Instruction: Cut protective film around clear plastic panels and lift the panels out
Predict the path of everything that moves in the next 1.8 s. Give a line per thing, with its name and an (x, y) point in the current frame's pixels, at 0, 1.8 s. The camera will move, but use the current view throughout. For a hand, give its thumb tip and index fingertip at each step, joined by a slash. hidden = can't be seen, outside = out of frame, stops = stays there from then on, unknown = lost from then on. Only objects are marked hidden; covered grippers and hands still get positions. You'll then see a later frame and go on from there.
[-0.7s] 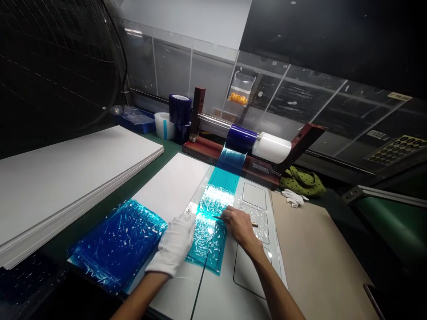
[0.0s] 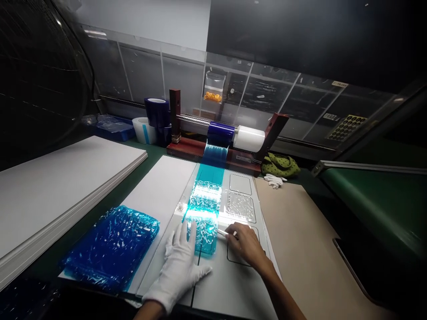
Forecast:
slim craft knife: (234, 235) (274, 238)
panel covered in blue film: (199, 233) (128, 244)
left hand: (204, 263)/(192, 221) (151, 214)/(140, 195)
right hand: (230, 233)/(226, 236) (272, 236)/(268, 234)

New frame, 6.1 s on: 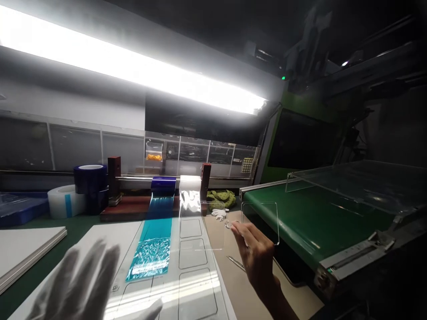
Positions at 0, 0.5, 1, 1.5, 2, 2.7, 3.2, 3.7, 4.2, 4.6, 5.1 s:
slim craft knife: (239, 265) (239, 265) (239, 265) (239, 265) (239, 265) (239, 265) (239, 265) (232, 274) (237, 317) outside outside
clear plastic panel: (199, 227) (198, 252) (169, 287) (165, 314) (174, 283) (169, 280) outside outside outside outside outside
clear plastic panel: (260, 222) (258, 247) (236, 270) (206, 301) (210, 273) (226, 242) (222, 239) stops
right hand: (236, 227)/(230, 224) (233, 265)/(230, 255) (245, 317)/(237, 232) outside/(218, 248) (226, 298)/(209, 238) (224, 259)/(234, 221) (229, 248)/(231, 240) (238, 284)/(235, 302) outside outside outside

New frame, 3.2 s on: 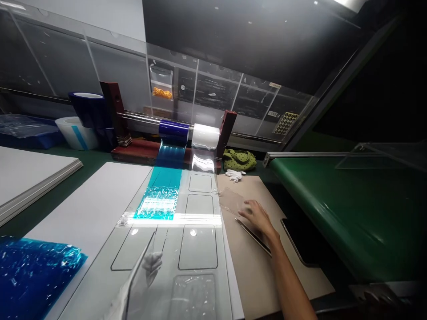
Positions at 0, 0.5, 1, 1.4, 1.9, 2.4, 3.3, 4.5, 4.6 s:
slim craft knife: (254, 236) (250, 285) outside outside outside (264, 268) (257, 267) stops
clear plastic panel: (148, 267) (185, 304) outside outside outside (193, 290) (193, 289) (177, 261) (176, 260)
left hand: (149, 259)/(148, 241) outside/(188, 254) outside/(210, 275) outside/(231, 287) outside/(241, 284) outside/(204, 255) (195, 319)/(194, 251) (20, 304)/(125, 258) (20, 307)/(125, 260)
right hand: (239, 212)/(242, 205) (249, 271)/(240, 284) outside outside outside (255, 260)/(252, 258) outside (204, 274)/(202, 222) (203, 270)/(198, 221)

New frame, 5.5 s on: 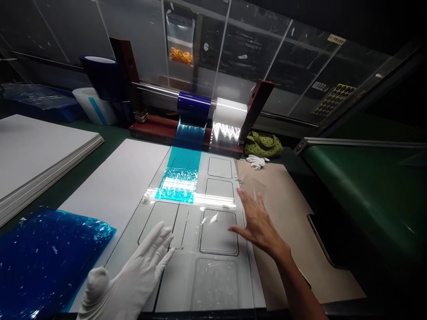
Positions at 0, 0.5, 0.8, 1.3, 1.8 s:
clear plastic panel: (215, 227) (221, 238) stops
clear plastic panel: (254, 189) (257, 183) (227, 240) (223, 262) (219, 271)
right hand: (230, 223)/(238, 189) (249, 172)/(246, 175) (280, 219)/(269, 219) (290, 262)/(263, 254) (265, 277)/(255, 285)

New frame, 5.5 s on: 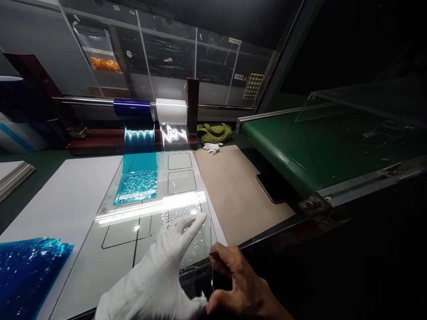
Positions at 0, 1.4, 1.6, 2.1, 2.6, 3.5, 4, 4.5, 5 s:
slim craft knife: (219, 260) hidden (241, 205) (241, 205) (241, 205) (241, 205) (241, 205) (241, 205) (246, 201)
panel covered in blue film: (136, 188) (136, 188) (136, 188) (136, 188) (136, 188) (128, 190) outside (115, 274) (115, 274)
clear plastic panel: (199, 258) (164, 203) (165, 199) (177, 187) (183, 184) stops
blue protective film strip: (140, 163) (140, 163) (140, 163) (140, 163) (140, 163) (135, 159) (128, 212) (130, 197) (130, 197)
left hand: (200, 264)/(204, 213) (149, 221)/(90, 199) (134, 219)/(82, 203) (138, 206)/(91, 193) (121, 167)/(111, 170) (103, 200)/(103, 201) outside outside (128, 297)/(134, 273)
right hand: (201, 316)/(214, 272) (193, 198)/(188, 163) (192, 189)/(183, 158) (191, 186)/(179, 157) (190, 188)/(186, 157) (145, 191)/(149, 203) (122, 307)/outside (170, 304)/(170, 300) (235, 199)/(235, 202)

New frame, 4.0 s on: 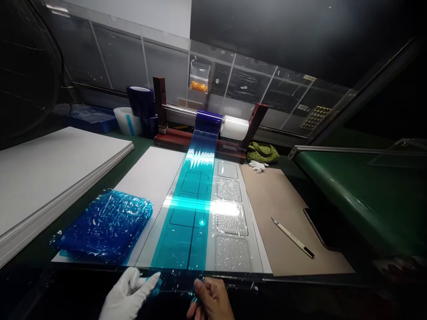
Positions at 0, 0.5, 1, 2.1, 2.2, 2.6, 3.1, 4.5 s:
slim craft knife: (292, 237) (292, 237) (293, 231) (275, 237) (279, 240) (298, 251) (289, 254) (250, 198)
panel covered in blue film: (177, 283) (183, 247) stops
clear plastic panel: (232, 253) (232, 253) (232, 253) (232, 254) (230, 255) (238, 251) (193, 194) (192, 206)
blue protective film strip: (191, 200) (193, 188) stops
left hand: (163, 270)/(138, 288) (160, 275)/(139, 299) (198, 270)/(197, 253) (216, 280)/(224, 265) (212, 277)/(220, 266) (218, 234)/(220, 236) (196, 183)/(189, 188) (216, 205)/(209, 204)
right hand: (196, 275)/(196, 297) (237, 294)/(227, 292) (285, 224)/(282, 228) (261, 233)/(263, 240) (266, 235)/(268, 242) (285, 241)/(282, 244) (275, 246)/(274, 248) (244, 196)/(243, 200)

